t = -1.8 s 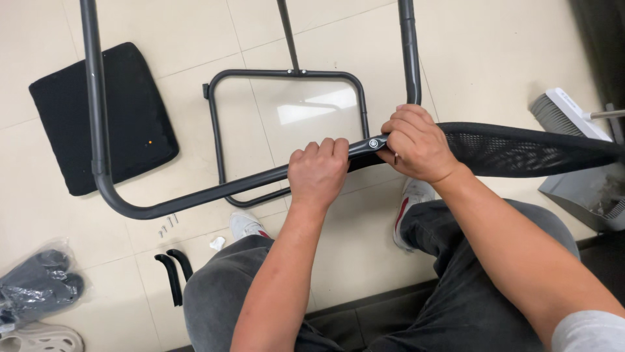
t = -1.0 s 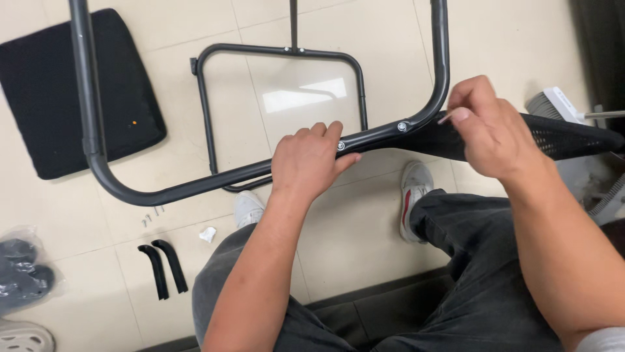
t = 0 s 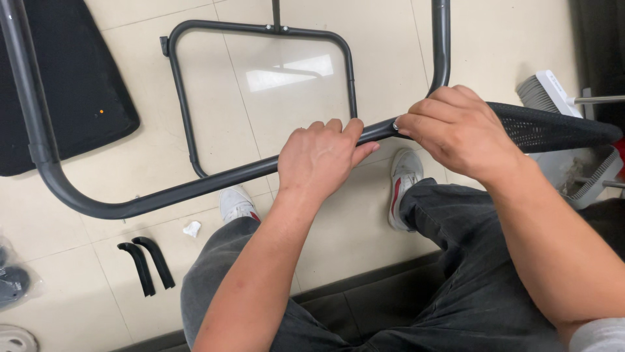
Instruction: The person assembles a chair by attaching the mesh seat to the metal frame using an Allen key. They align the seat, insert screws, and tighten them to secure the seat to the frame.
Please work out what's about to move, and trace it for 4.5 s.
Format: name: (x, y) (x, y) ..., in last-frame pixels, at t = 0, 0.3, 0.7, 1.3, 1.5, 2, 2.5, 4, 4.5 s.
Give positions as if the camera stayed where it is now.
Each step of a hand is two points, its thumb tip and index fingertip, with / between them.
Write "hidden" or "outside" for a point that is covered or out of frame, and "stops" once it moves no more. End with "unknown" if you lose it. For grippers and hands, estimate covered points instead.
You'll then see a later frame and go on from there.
Allen key: (402, 126) (402, 125) (404, 126) (406, 126) (408, 128) (415, 133) (414, 103) (404, 151) (380, 106)
silver screw: (396, 125) (397, 124) (399, 124) (402, 123) (404, 121) (403, 124) (410, 120) (404, 124) hidden
right hand: (405, 133)/(400, 123) (402, 131)/(400, 120) (398, 123)/(405, 117) (420, 165)/(409, 116) (433, 172)/(405, 112) (428, 168)/(405, 136) (390, 82)/(396, 76) (408, 166)/(403, 137) (383, 115)/(386, 88)

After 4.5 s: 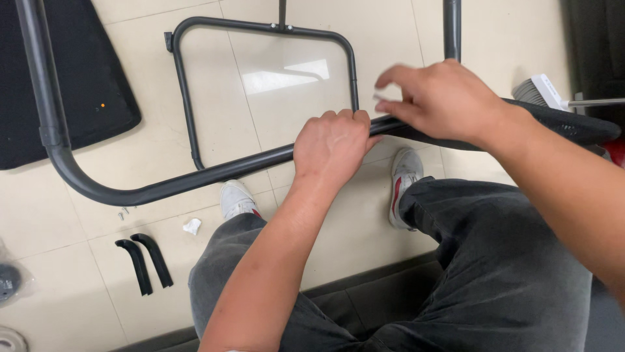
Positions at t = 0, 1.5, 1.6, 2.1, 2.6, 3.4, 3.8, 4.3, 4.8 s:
black metal chair frame with mesh panel: (375, 126) (372, 122) (376, 123) (363, 125) (359, 125) (361, 126) stops
Allen key: (383, 100) (425, 106) (428, 107) (373, 124) (370, 123) (370, 125) (371, 127) (375, 157) (379, 106)
silver screw: hidden (356, 128) (356, 128) (365, 124) (363, 124) (364, 124) (362, 122) (366, 125) (374, 124)
left hand: (375, 141)/(351, 134) (358, 143)/(335, 135) (356, 144)/(335, 135) (356, 141)/(337, 135) (356, 141)/(337, 137) (354, 141)/(337, 137) (354, 139)/(339, 133) (343, 150)/(327, 141) (344, 150)/(324, 143)
right hand: (386, 108)/(388, 82) (428, 113)/(433, 106) (435, 112)/(438, 105) (391, 129)/(385, 117) (389, 122)/(374, 117) (385, 127)/(375, 116) (370, 137)/(370, 123) (383, 159)/(376, 136) (365, 93)/(367, 88)

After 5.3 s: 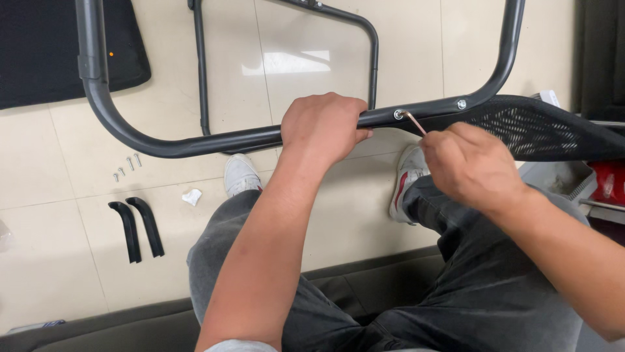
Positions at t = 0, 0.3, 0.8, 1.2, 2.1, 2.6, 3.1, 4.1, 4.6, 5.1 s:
Allen key: (416, 124) (398, 132) (366, 113) (410, 97) (408, 113) (408, 121) (443, 84) hidden hidden hidden
left hand: (366, 135)/(350, 130) (359, 137)/(350, 127) (360, 144)/(342, 132) stops
right hand: (423, 142)/(423, 132) (402, 165)/(387, 150) (368, 117)/(362, 99) (398, 74)/(390, 68) (394, 112)/(422, 136) (402, 131)/(399, 108) (443, 86)/(443, 76) (442, 79)/(438, 86) stops

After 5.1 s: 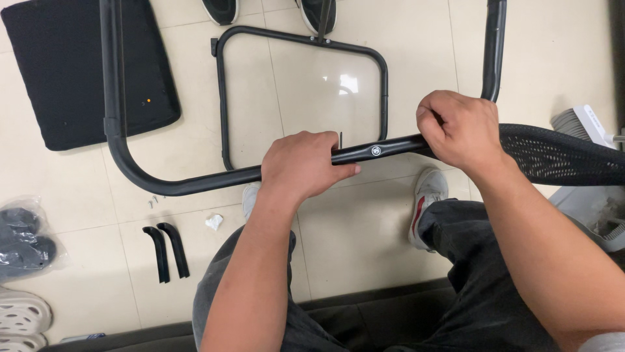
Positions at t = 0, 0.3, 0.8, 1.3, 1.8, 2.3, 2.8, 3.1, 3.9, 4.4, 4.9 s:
black metal chair frame with mesh panel: (371, 152) (371, 152) (370, 151) (366, 152) (366, 151) (366, 151) (365, 151) (366, 152) (382, 149) (382, 141) (389, 143)
Allen key: hidden hidden hidden (385, 147) (385, 147) (382, 149) (390, 138) (380, 150) (455, 93) (450, 124) (431, 134)
silver screw: (376, 151) (376, 151) (376, 151) (376, 151) (374, 150) (372, 150) (370, 151) (367, 153) (363, 161) (363, 161) hidden
left hand: (359, 174)/(329, 163) (358, 174)/(327, 165) (358, 174)/(328, 163) (356, 173)/(329, 164) (357, 174)/(329, 164) (357, 174)/(328, 161) (357, 174)/(328, 158) (358, 172)/(328, 160) (364, 166)/(345, 149) (376, 150)/(354, 144) (369, 144)/(355, 147)
right hand: (427, 109)/(423, 114) (426, 110)/(424, 114) (426, 108)/(424, 114) (388, 148)/(385, 142) (385, 152)/(383, 143) (382, 155)/(379, 146) (387, 157)/(379, 146) (381, 155)/(380, 147) (450, 97)/(456, 96) (453, 130)/(463, 117) (415, 150)/(415, 129)

